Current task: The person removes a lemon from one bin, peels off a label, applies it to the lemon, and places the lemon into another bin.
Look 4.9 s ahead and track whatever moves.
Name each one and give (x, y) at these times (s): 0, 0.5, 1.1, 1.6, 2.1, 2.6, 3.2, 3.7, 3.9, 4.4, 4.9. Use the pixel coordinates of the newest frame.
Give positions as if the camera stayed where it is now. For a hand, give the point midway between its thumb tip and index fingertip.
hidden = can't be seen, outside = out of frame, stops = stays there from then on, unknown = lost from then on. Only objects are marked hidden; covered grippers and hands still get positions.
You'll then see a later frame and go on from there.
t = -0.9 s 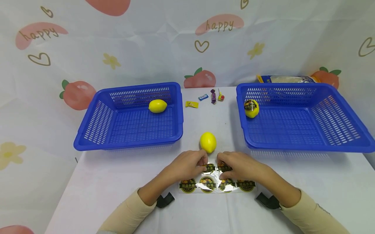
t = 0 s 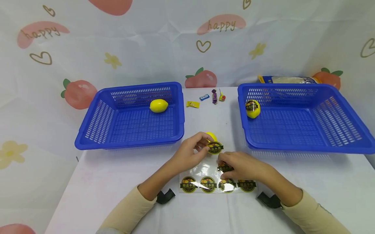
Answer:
round black and gold sticker: (214, 148) (212, 140) (210, 137) (210, 139) stops
left hand: (209, 146) (207, 135) (207, 131) (208, 133) (208, 134) (207, 134) (206, 135) (204, 138) (204, 140) (203, 141) (202, 143)
right hand: (219, 174) (218, 156) (213, 141) (210, 138) (208, 136) (208, 136) (208, 136) (208, 137) stops

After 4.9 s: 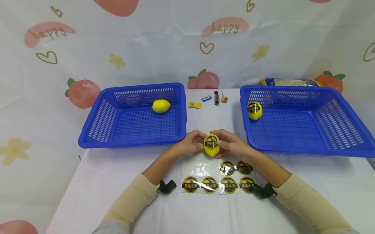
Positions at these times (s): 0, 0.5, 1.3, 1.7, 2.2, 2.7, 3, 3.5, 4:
yellow lemon: (212, 146) (211, 146) (212, 142) (213, 143) (212, 146) (214, 141) (232, 119) (274, 96) (275, 110)
round black and gold sticker: (212, 142) (210, 142) (212, 140) (213, 142) (213, 144) (215, 139) (233, 116) (275, 92) (274, 106)
left hand: (204, 143) (205, 147) (206, 146) (190, 128) (186, 126) stops
right hand: (213, 138) (212, 142) (210, 142) (207, 143) (207, 145) (209, 141) (228, 117) (269, 92) (271, 108)

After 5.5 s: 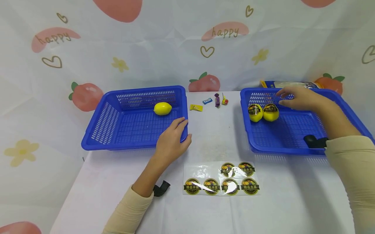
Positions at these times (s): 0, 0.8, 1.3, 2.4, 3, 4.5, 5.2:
yellow lemon: (163, 109) (163, 109) (163, 109) (162, 113) (162, 117) (178, 113) (198, 122)
right hand: (279, 100) (243, 142) stops

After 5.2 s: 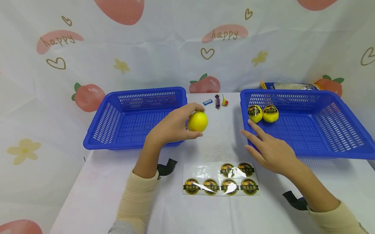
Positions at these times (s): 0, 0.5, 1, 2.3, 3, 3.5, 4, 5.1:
yellow lemon: (197, 122) (210, 132) (215, 143) stops
left hand: (201, 123) (214, 132) (219, 138) (215, 156) (227, 180) (226, 181) (228, 177) (230, 175)
right hand: (243, 140) (243, 140) (242, 140) (243, 142) (244, 167) (241, 165) (239, 162) (237, 163)

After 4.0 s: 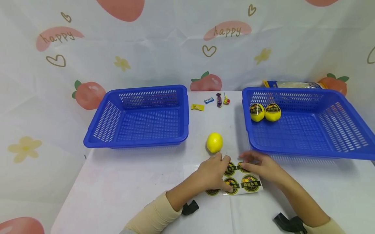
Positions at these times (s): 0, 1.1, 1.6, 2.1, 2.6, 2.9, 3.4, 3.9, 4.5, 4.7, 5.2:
round black and gold sticker: (229, 169) (229, 171) (229, 170) (227, 169) (216, 172) (210, 173) (209, 175) (210, 174) (209, 176) (208, 175) (212, 165)
left hand: (229, 177) (231, 175) (235, 172) (235, 167) (231, 172) (214, 169) (208, 178) (210, 178) (211, 177) (212, 173) (212, 163)

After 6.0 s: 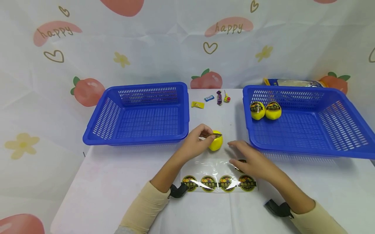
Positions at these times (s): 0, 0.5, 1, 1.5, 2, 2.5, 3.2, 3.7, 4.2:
round black and gold sticker: (215, 135) (214, 135) (214, 136) (215, 138) (216, 138) (215, 138) (214, 139) (215, 140) (216, 143)
right hand: (229, 153) (222, 142) (215, 141) (215, 142) (215, 143) (215, 143) (215, 144) (216, 145) (216, 140)

